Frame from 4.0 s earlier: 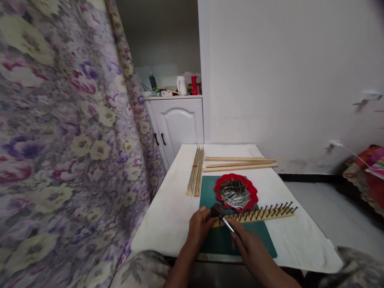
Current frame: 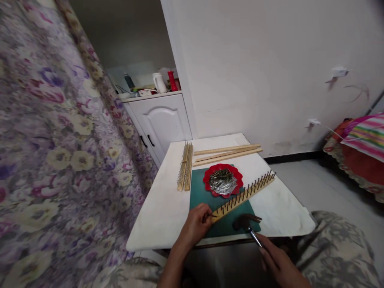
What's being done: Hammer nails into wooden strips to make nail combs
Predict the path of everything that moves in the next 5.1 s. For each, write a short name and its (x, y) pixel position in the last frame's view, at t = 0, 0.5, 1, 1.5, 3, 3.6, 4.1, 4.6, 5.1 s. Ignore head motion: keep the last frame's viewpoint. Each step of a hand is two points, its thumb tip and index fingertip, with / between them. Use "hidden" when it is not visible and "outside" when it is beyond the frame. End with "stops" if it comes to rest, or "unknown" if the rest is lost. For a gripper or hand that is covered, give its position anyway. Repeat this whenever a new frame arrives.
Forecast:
claw hammer: (250, 230) (250, 231) (249, 231) (230, 215) hidden hidden (247, 231) stops
dark metal nail: hidden hidden hidden hidden hidden hidden (201, 202) (209, 213) (212, 215)
left hand: (207, 218)/(210, 220) (213, 217)/(218, 217) (218, 215)/(218, 219) (219, 215)/(217, 222) (208, 188)/(211, 189) (212, 177)/(215, 178) (206, 199)/(206, 200) (210, 212)/(211, 215) (211, 214)/(213, 216)
right hand: (260, 246)/(250, 234) (260, 246)/(250, 234) (259, 247)/(249, 235) (241, 229)/(231, 216) unknown

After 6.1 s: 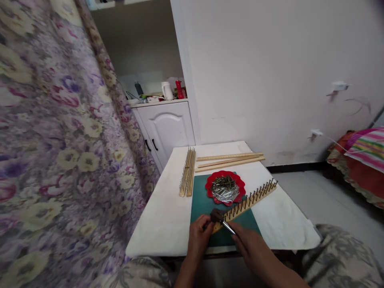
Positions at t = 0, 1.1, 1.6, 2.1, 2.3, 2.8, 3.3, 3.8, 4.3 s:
claw hammer: (225, 224) hidden hidden (249, 237) (249, 238) (248, 239) (248, 240) (248, 240) (232, 226)
dark metal nail: hidden hidden hidden (199, 203) (203, 222) (211, 228) (214, 224) (216, 224) hidden
left hand: (213, 222)/(215, 226) (216, 189)/(219, 189) (218, 181)/(221, 182) (196, 206)/(196, 205) (199, 224)/(198, 226) (206, 231)/(210, 233) (213, 225)/(216, 227) (216, 226)/(217, 228) (215, 226)/(216, 233)

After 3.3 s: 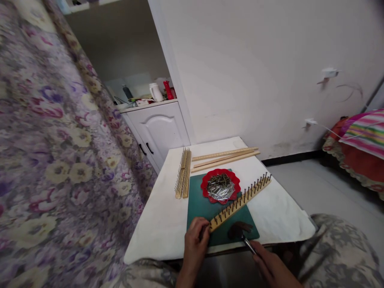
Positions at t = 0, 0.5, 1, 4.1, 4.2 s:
claw hammer: (244, 238) (244, 239) (226, 227) hidden (256, 239)
dark metal nail: hidden hidden hidden (206, 180) (200, 192)
left hand: (208, 227)/(211, 229) (211, 228)/(213, 230) (211, 228)/(212, 234) (207, 183)/(208, 185) (202, 191)/(203, 194)
right hand: (254, 257)/(244, 244) (255, 257)/(243, 244) (235, 242)/(225, 229) unknown

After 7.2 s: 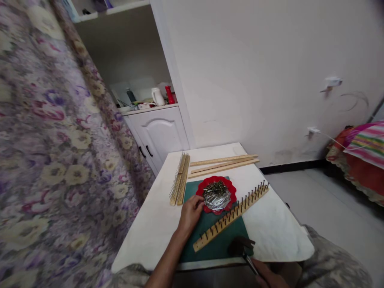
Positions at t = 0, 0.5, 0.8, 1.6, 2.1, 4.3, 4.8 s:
dark metal nail: hidden hidden (208, 189) (200, 240) (202, 240) hidden hidden
left hand: (202, 203)/(205, 203) (210, 192)/(212, 193) (207, 191)/(209, 192) (200, 242)/(200, 242) (201, 243)/(203, 245) (209, 197)/(210, 197) (208, 190)/(210, 191)

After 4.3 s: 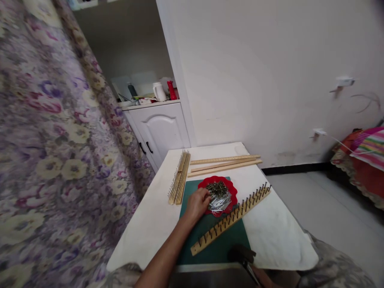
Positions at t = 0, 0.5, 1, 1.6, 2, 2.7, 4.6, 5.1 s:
claw hammer: hidden hidden (247, 265) (249, 267) (249, 266) (226, 260) hidden hidden
dark metal nail: hidden hidden (180, 217) (189, 250) (191, 248) (195, 248) hidden hidden
left hand: (209, 198)/(210, 198) (208, 191)/(210, 191) (183, 218)/(185, 219) (186, 251)/(189, 250) (189, 250)/(192, 250) (192, 249)/(194, 251) (208, 197)/(211, 197) (214, 186)/(215, 188)

